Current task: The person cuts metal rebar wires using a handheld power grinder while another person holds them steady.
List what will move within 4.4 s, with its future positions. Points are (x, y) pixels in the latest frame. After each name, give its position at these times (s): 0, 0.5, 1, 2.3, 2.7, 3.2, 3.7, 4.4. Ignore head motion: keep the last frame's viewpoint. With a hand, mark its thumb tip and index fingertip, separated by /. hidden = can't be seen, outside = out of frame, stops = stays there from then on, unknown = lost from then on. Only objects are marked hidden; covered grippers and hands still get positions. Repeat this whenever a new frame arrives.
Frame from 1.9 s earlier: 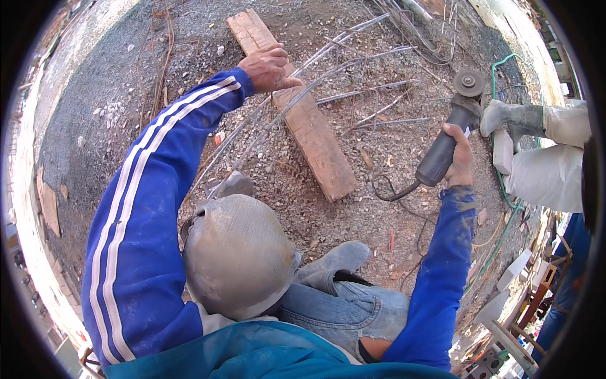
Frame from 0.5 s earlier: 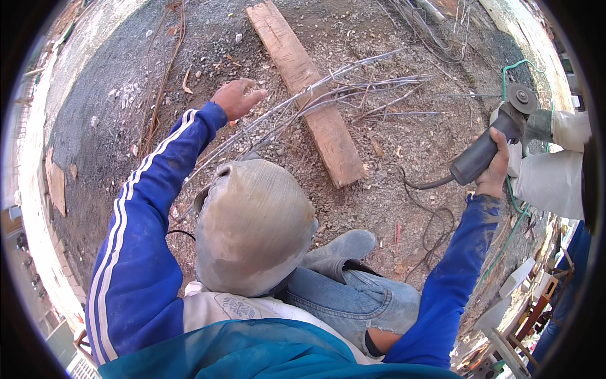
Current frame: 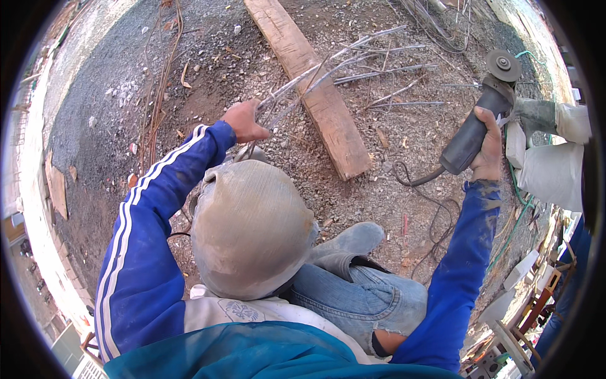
handheld angle grinder: (481, 117) (461, 112) (457, 106) (469, 121) (478, 140) (472, 128) (457, 117) (459, 104)
bundle of silver rebar wires: (298, 87) (313, 64) (311, 66) (344, 87) (353, 84) (344, 88) stops
left hand: (264, 132)/(256, 109) (281, 128)/(257, 81) (292, 114)/(271, 84) (356, 81)/(368, 70) (363, 88)/(356, 74) (381, 72)/(392, 48) (310, 141)/(296, 87) (347, 75)/(361, 53)
right hand: (476, 107)/(470, 112) (452, 107)/(449, 110) (449, 104)/(446, 107) (460, 124)/(458, 123) (472, 140)/(468, 139) (465, 130)/(461, 129) (446, 121)/(445, 119) (447, 113)/(447, 113)

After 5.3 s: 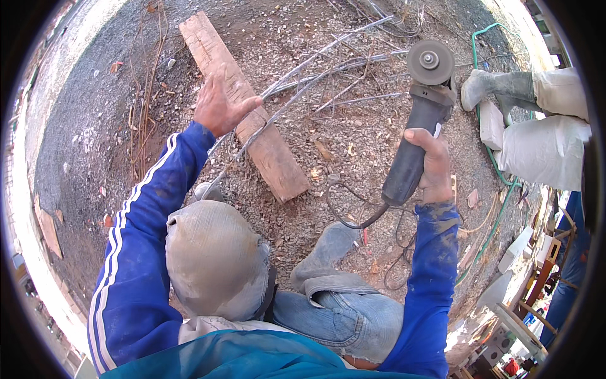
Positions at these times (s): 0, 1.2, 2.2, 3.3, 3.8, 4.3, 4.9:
handheld angle grinder: (423, 121) (338, 103) (326, 110) (379, 99) (411, 119) (327, 111) (313, 115)
bundle of silver rebar wires: (276, 100) (265, 102) (259, 98) (262, 108) (264, 101) (258, 108) (266, 111)
left hand: (260, 106)/(224, 67) (197, 167)/(200, 151) (204, 160)/(205, 144) (256, 144)/(247, 123) (328, 120)/(327, 112) (225, 163)/(213, 142) (230, 154)/(219, 144)
right hand: (409, 130)/(406, 129) (328, 122)/(333, 120) (319, 132)/(327, 123) (367, 115)/(371, 112) (397, 136)/(399, 133) (326, 131)/(330, 122) (308, 132)/(317, 120)

